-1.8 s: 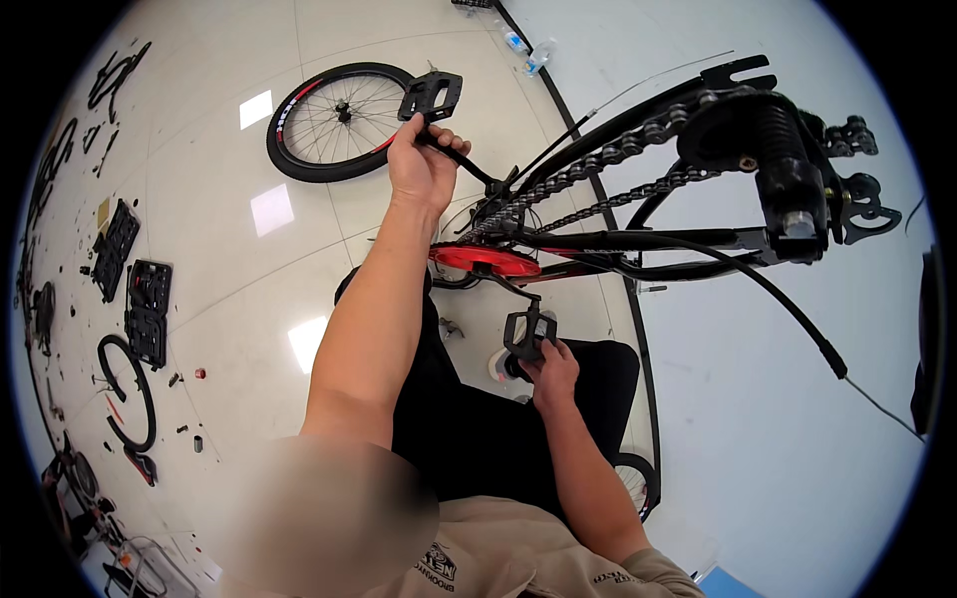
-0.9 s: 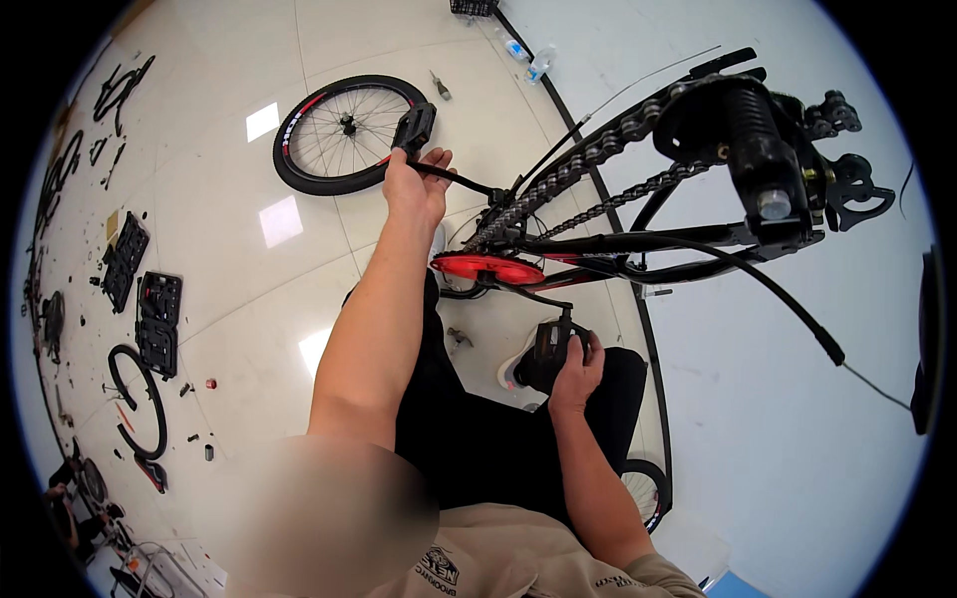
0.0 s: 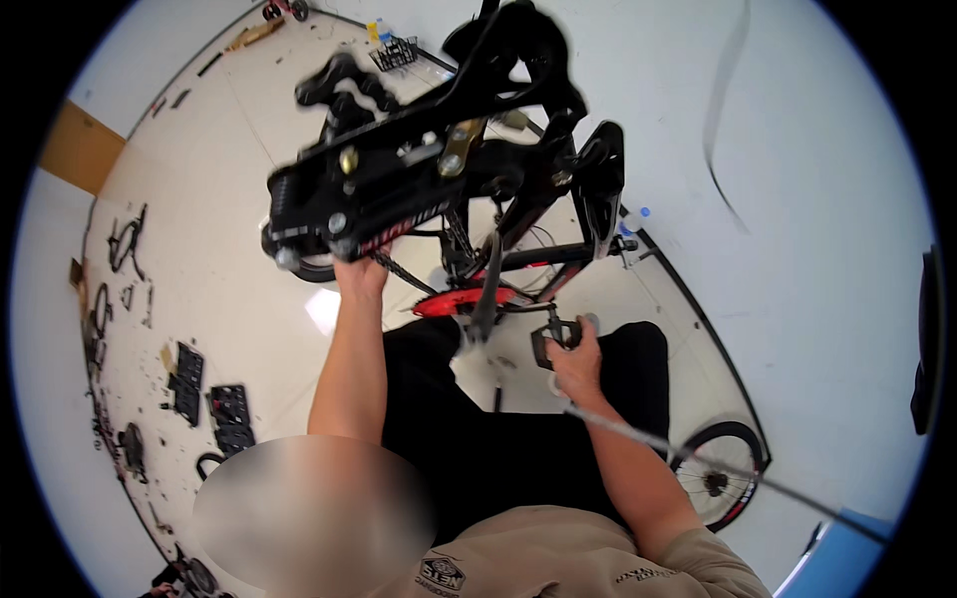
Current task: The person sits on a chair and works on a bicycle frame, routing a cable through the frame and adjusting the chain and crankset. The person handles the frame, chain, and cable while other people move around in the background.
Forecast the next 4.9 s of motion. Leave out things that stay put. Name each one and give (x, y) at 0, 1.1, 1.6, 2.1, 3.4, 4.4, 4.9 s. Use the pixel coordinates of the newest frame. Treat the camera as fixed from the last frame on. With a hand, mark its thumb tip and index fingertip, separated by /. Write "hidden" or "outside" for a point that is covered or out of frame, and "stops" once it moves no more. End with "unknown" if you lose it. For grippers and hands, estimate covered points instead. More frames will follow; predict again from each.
black bicycle frame with red chainring: (508, 239) (455, 219) (457, 214) (458, 215) (464, 229) (463, 223) (470, 221)
black pedal with orange reflector: (556, 342) (532, 338) (533, 337) (532, 338) hidden (534, 340) (535, 340)
left hand: (349, 226)/(359, 215) (349, 194)/(342, 191) (362, 199)/(351, 180) (349, 188)/(354, 201) (359, 189)/(349, 194) (331, 212)/(337, 212) (309, 218)/(312, 213)
right hand: (550, 339)/(579, 318) (535, 336)/(552, 325) stops

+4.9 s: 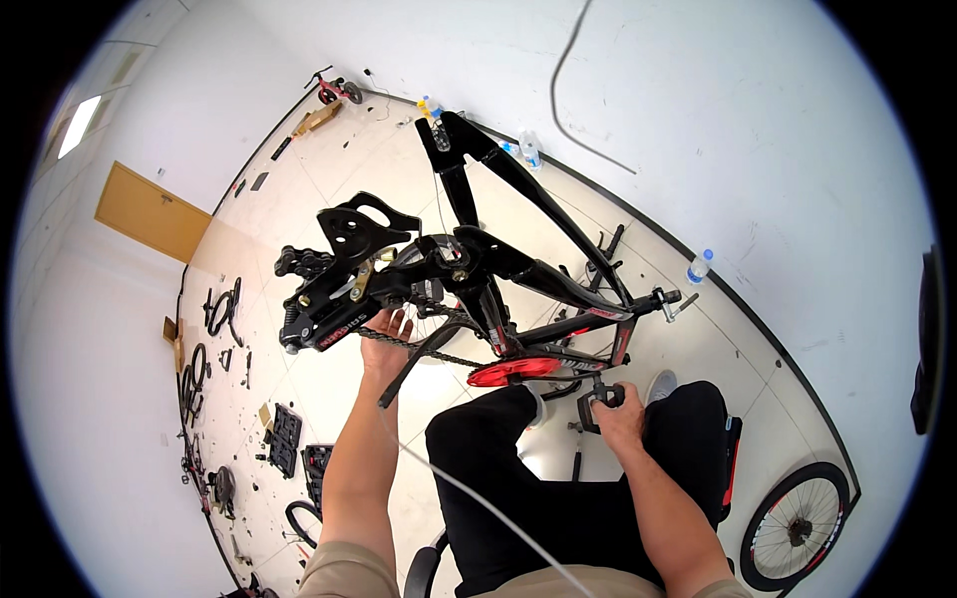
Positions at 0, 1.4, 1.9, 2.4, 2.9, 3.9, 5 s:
black bicycle frame with red chainring: (523, 299) (534, 275) (537, 272) (534, 269) (527, 271) (527, 309) (533, 307)
black pedal with orange reflector: (600, 405) (603, 392) (603, 391) (602, 389) (600, 387) (585, 390) (573, 390)
left hand: (380, 310)/(383, 304) (410, 438)/(406, 423) (407, 432)/(398, 416) (396, 444)/(297, 409) (188, 396)/(227, 291) (372, 168)/(349, 201) (374, 152)/(340, 220)
right hand: (597, 403)/(617, 386) (598, 389)/(617, 372) (597, 386)/(617, 368) (597, 386)/(612, 371) (593, 384)/(609, 369) (609, 378)/(602, 377) (555, 409)/(590, 385)

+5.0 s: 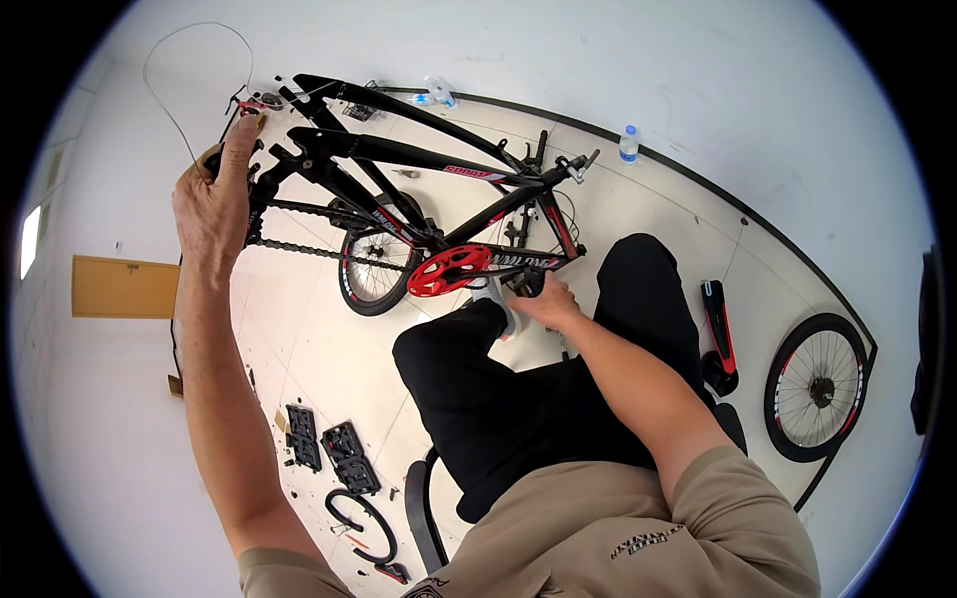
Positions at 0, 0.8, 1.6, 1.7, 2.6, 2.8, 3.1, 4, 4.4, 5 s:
black pedal with orange reflector: (528, 284) (531, 285) (539, 279) (538, 278) (560, 280) (559, 278) (552, 277) (564, 266) stops
left hand: (247, 120)/(245, 176) (247, 120)/(247, 170) (254, 125)/(250, 150) (254, 126)/(252, 151) (270, 131)/(271, 171) (273, 127)/(271, 163) (259, 125)/(262, 149) (279, 125)/(270, 181) stops
right hand: (513, 305)/(545, 277) (525, 305)/(547, 282) (538, 292)/(536, 294) (539, 292)/(537, 295) (572, 258)/(559, 271) (576, 258)/(554, 266) (568, 265)/(547, 271) (551, 280)/(569, 259) (555, 269)/(568, 258) (584, 254)/(562, 267)

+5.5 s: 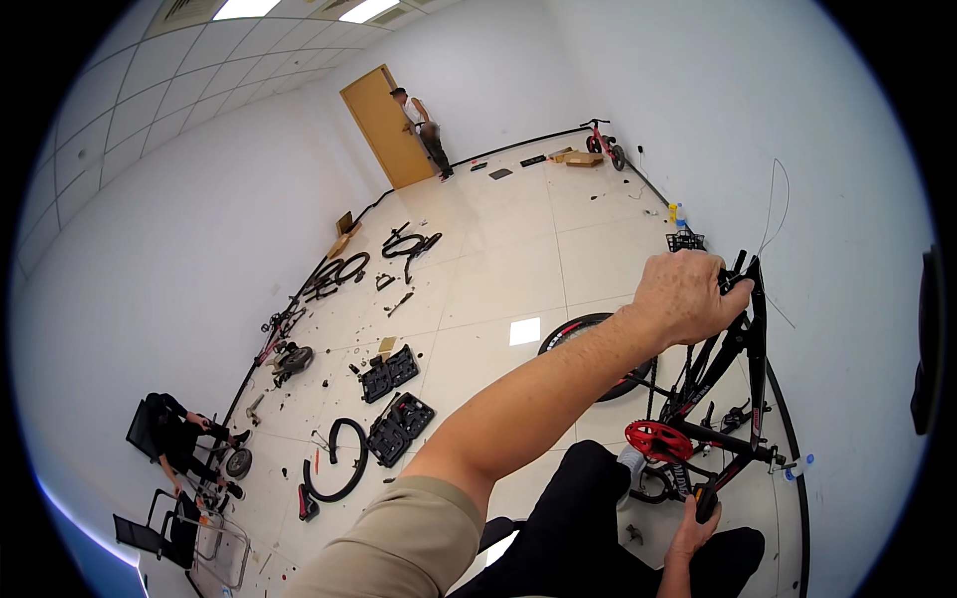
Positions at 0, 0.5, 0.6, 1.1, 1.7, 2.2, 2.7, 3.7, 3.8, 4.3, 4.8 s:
left hand: (744, 287)/(704, 299) (747, 284)/(712, 287) (736, 275)/(702, 281) (739, 267)/(692, 270) (742, 266)/(692, 274) (735, 265)/(691, 270) (742, 274)/(700, 276) (744, 286)/(703, 300) stops
right hand: (694, 498)/(716, 497) (709, 504)/(702, 500) (707, 502)/(698, 497) (702, 505)/(687, 500) (690, 499)/(695, 501) (703, 502)/(706, 509) (693, 503)/(697, 503) (703, 501)/(726, 500) (692, 502)/(720, 495) (716, 505)/(705, 500) (707, 501)/(720, 498)

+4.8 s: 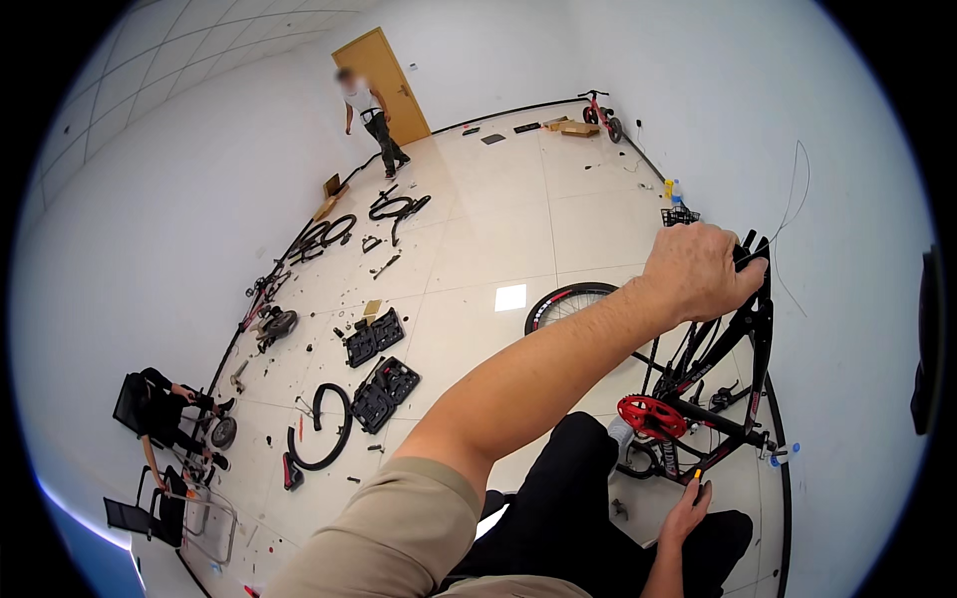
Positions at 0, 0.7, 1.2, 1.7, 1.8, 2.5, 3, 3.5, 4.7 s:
black bicycle frame with red chainring: (710, 380) (708, 380) (709, 382) (710, 381) (711, 382) (710, 373) (711, 375) (710, 378) (693, 412)
left hand: (755, 266)/(713, 276) (755, 264)/(714, 275) (757, 264)/(719, 273) (756, 264)/(720, 273) (756, 265)/(720, 274) (752, 247)/(715, 253) (756, 247)/(718, 258) (767, 275)/(723, 281) (760, 285)/(743, 276)
right hand: (697, 481)/(709, 479) (709, 498)/(697, 493) (712, 489)/(711, 485) (710, 487)/(699, 481) (709, 490)/(697, 487) (708, 490)/(689, 478) (696, 490)/(703, 493) (709, 482)/(688, 475) (771, 428)/(795, 410)

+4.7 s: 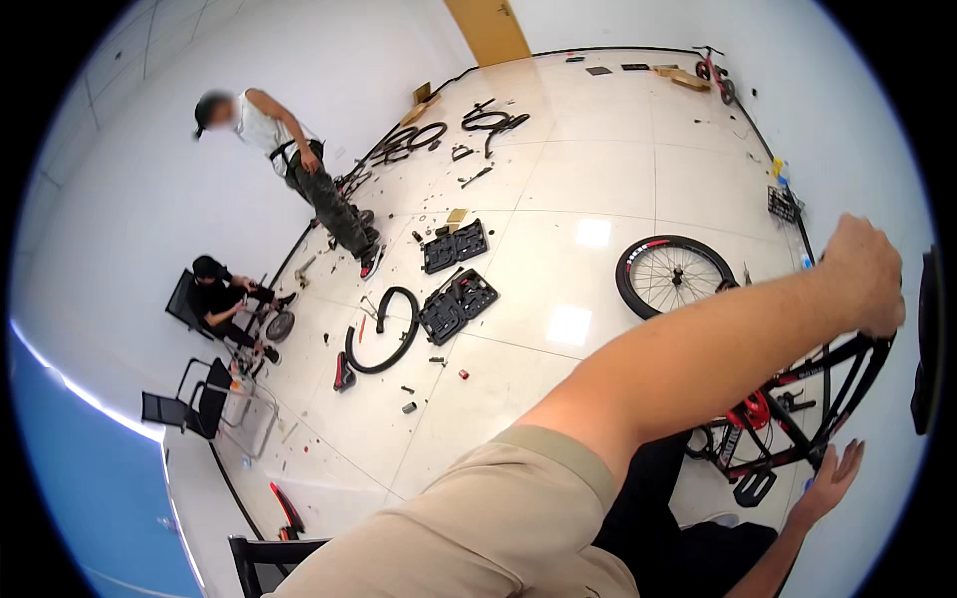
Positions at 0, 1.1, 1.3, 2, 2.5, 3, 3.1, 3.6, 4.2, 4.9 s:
black bicycle frame with red chainring: (792, 411) (798, 426) (802, 423) (790, 408) (790, 396) (795, 369) stops
left hand: (883, 307)/(869, 290) (886, 329)/(875, 315) (886, 324)/(875, 308) (881, 328)/(867, 311) (864, 362)/(883, 258) (661, 382)/(648, 342) (655, 389)/(646, 351) (653, 401)/(650, 375) (630, 384)/(635, 368) (631, 391)/(631, 375)
right hand: (833, 452)/(856, 443) (856, 387)/(870, 363) (852, 392)/(870, 362) (847, 391)/(869, 358) (856, 377)/(861, 354) (862, 363)/(859, 355) (865, 356)/(859, 361) (867, 364)/(862, 361) (862, 355)/(864, 341) (865, 347)/(865, 337)

